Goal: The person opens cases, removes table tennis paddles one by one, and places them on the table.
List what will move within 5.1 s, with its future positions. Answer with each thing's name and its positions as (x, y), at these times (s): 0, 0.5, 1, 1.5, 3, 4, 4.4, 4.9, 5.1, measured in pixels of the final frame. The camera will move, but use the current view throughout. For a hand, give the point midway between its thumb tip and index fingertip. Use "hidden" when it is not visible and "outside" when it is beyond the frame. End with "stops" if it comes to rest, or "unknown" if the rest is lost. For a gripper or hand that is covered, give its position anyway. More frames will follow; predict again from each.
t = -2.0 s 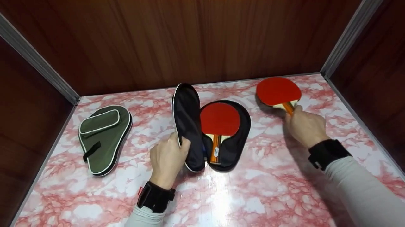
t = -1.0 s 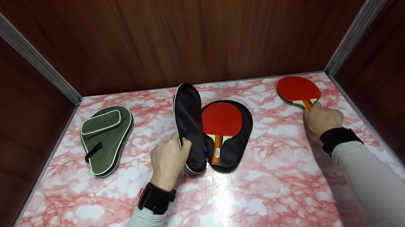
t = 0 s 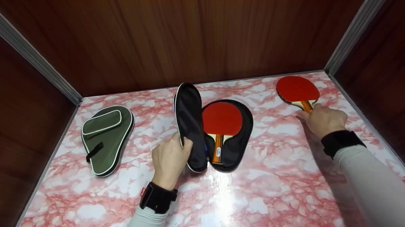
red table tennis paddle: (298, 92) (306, 98) stops
red table tennis paddle: (222, 124) (222, 124) (222, 124) (222, 124) (225, 121) (231, 119) (235, 114) (264, 99) (276, 94)
right hand: (311, 114) (269, 130) (228, 147) (224, 149) (237, 144) (249, 133) (257, 129) (282, 113) (294, 110)

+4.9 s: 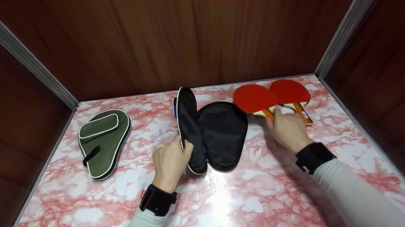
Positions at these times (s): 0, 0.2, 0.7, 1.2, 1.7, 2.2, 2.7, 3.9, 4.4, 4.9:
red table tennis paddle: (257, 102) (269, 96) (288, 91) (293, 92) stops
blue paddle case: (211, 132) (211, 133) (211, 133) (211, 133) (212, 133) (212, 132) (215, 132) (220, 132) stops
left hand: (186, 144) (186, 144) (186, 145) (186, 145) (186, 145) (186, 145) (196, 143) (232, 149) (234, 157) (232, 154)
right hand: (275, 115) (286, 111) (304, 106) (308, 107) (307, 108) (308, 109) (299, 106) (259, 122) (255, 124) (254, 124)

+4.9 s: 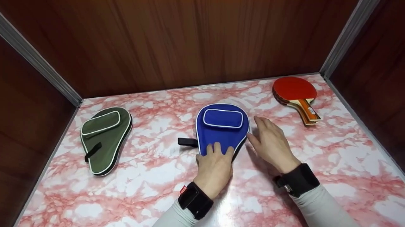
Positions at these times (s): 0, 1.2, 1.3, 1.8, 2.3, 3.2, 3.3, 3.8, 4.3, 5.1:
blue paddle case: (222, 131) (168, 113) (162, 113) (152, 111) (148, 111) stops
left hand: (232, 154) (181, 131) (176, 129) (163, 127) (159, 126) (115, 128) (112, 131) (114, 135) (113, 137) (108, 138)
right hand: (255, 123) (254, 124) (254, 124) (254, 124) (253, 125) (249, 126) (247, 127) (234, 140) (216, 158) (213, 162)

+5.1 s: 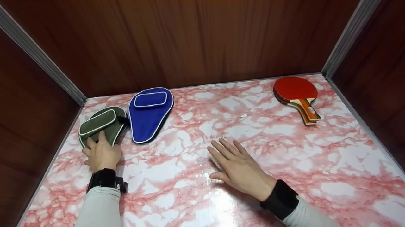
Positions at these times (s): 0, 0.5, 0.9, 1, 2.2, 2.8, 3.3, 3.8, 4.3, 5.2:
green paddle case: (103, 134) (102, 130) (108, 122) (109, 119) (188, 116) (220, 137) (224, 145) (225, 145) (222, 144) (221, 151)
left hand: (111, 136) (110, 133) (116, 126) (119, 124) (191, 129) (215, 147) (216, 156) (210, 155) (211, 145) (226, 141)

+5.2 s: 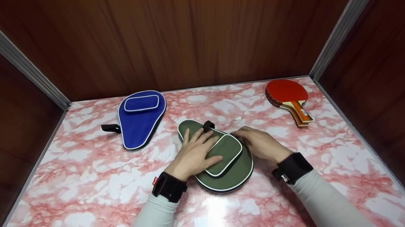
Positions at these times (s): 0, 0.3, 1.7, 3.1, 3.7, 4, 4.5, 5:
green paddle case: (219, 156) (218, 155) (216, 149) (215, 147) (216, 147) (214, 148) (215, 151) (215, 156)
left hand: (222, 145) (222, 144) (229, 148) (229, 146) (229, 146) (228, 147) (229, 166) (231, 169)
right hand: (238, 136) (239, 138) (250, 147) (256, 158) (252, 171) (252, 167) (260, 152) (259, 146)

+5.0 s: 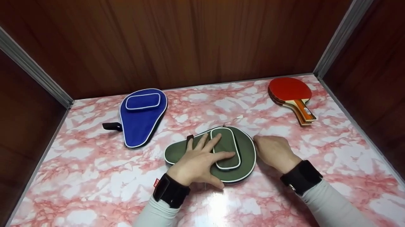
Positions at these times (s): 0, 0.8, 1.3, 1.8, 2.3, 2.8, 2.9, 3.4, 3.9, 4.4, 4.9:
green paddle case: (216, 154) (216, 154) (217, 154) (216, 154) (217, 153) (217, 146) (217, 146) (217, 146) (217, 146) stops
right hand: (260, 145) (263, 154) (263, 157) (262, 163) (263, 158) (261, 144) (261, 145) (259, 153) (254, 159) (262, 146) (260, 145)

